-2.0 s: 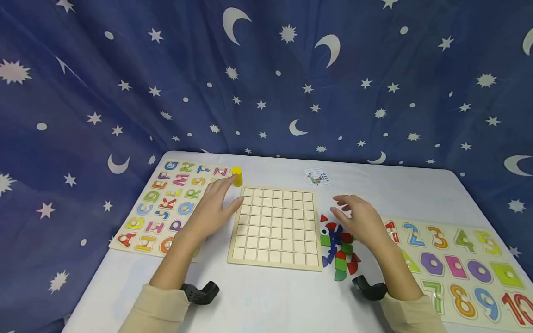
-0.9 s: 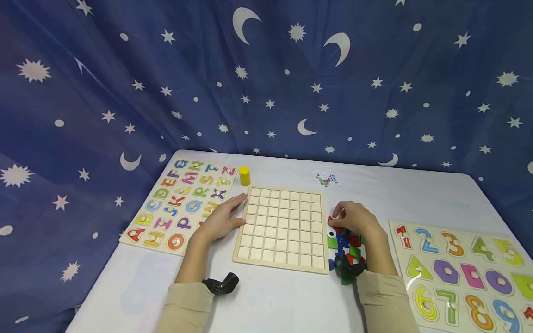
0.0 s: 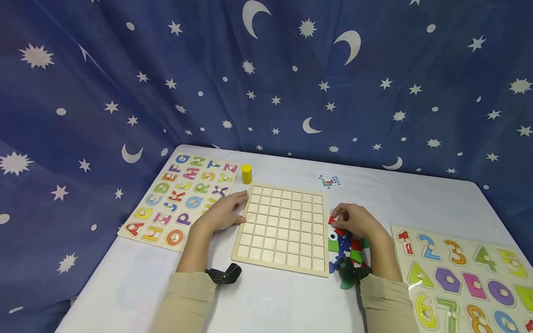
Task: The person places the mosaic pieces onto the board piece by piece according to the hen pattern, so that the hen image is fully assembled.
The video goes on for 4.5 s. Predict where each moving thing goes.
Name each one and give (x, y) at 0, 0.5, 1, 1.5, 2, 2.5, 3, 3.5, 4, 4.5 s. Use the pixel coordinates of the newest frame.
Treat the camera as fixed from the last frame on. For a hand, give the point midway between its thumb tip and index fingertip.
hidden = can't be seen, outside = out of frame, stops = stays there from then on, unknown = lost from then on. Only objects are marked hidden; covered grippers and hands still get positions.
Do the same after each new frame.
red triangle mosaic piece: (331, 221) (333, 220) (331, 218) (331, 217) (331, 215) (332, 213) (333, 210) (307, 205) (269, 205) (257, 204)
left hand: (247, 206) (252, 197) (251, 194) stops
right hand: (330, 221) (330, 221) (328, 220) (330, 219) (328, 217) (330, 216) (331, 212) (306, 206) (269, 204) (257, 202)

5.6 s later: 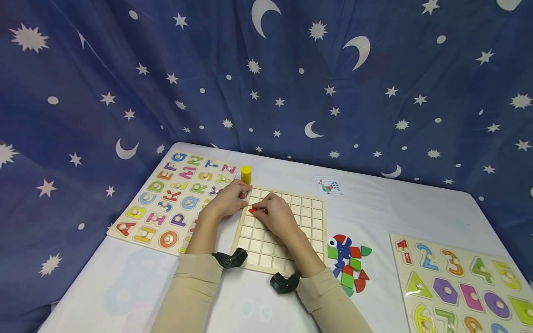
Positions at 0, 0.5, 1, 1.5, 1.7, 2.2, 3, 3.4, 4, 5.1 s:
red quarter-circle mosaic piece: (340, 239) (340, 239) (340, 239) (340, 239) (340, 239) (340, 239) (340, 239) (340, 239) (339, 237) (335, 229)
red square mosaic piece: (356, 252) (356, 252) (356, 252) (356, 252) (356, 252) (355, 253) (355, 240) (356, 238) hidden hidden
right hand: (252, 209) (252, 209) (253, 207) (298, 210) (325, 224) (351, 249) (351, 241) (350, 239) (338, 236) (333, 230)

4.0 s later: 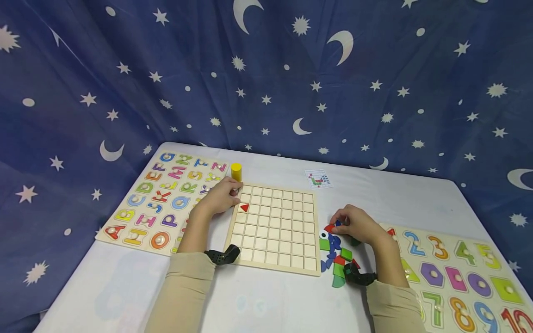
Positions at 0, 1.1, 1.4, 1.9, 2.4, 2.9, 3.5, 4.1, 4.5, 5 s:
red quarter-circle mosaic piece: (330, 228) (325, 221) (322, 216) (292, 198) (264, 194) (264, 196) (261, 198) stops
right hand: (329, 227) (324, 222) (321, 214) (291, 195) (266, 191) (266, 193) (264, 196) stops

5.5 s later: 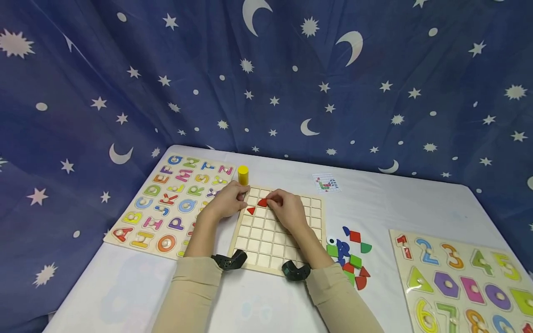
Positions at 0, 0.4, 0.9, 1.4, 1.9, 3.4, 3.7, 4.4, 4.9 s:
white mosaic piece with black eye dot: (331, 241) (331, 241) (331, 241) (331, 241) (331, 241) (331, 241) (331, 241) (331, 232) (330, 229)
right hand: (266, 200) (265, 200) (265, 202) (263, 206) (260, 209) (263, 212) (309, 217) (330, 230) (329, 232)

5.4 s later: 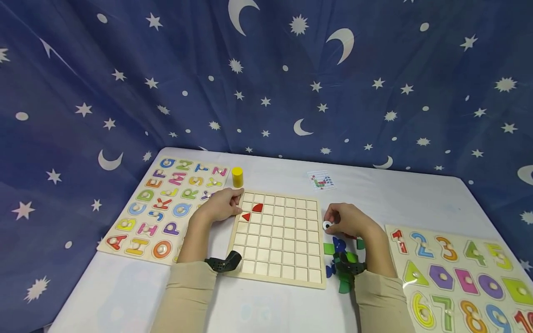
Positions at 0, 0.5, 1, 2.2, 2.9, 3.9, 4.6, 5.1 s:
white mosaic piece with black eye dot: (326, 225) (327, 220) (313, 206) (278, 218) (259, 218) (255, 217) stops
right hand: (325, 226) (323, 221) (311, 205) (277, 217) (260, 215) (253, 217) stops

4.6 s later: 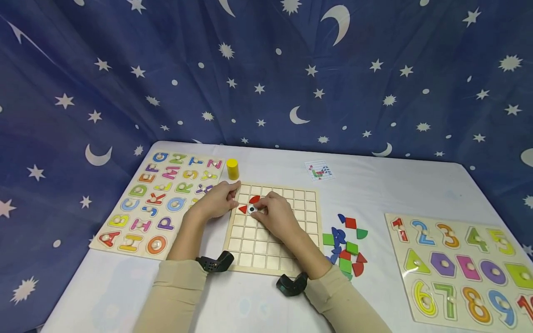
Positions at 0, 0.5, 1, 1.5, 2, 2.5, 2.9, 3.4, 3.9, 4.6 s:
light green square mosaic piece: (328, 240) (328, 240) (328, 240) (328, 240) (328, 240) (328, 240) (327, 231) (326, 215) (326, 212) (302, 199)
right hand: (252, 212) (252, 211) (252, 212) (252, 216) (294, 207) (332, 219) (324, 219) (326, 216) (325, 213) (302, 197)

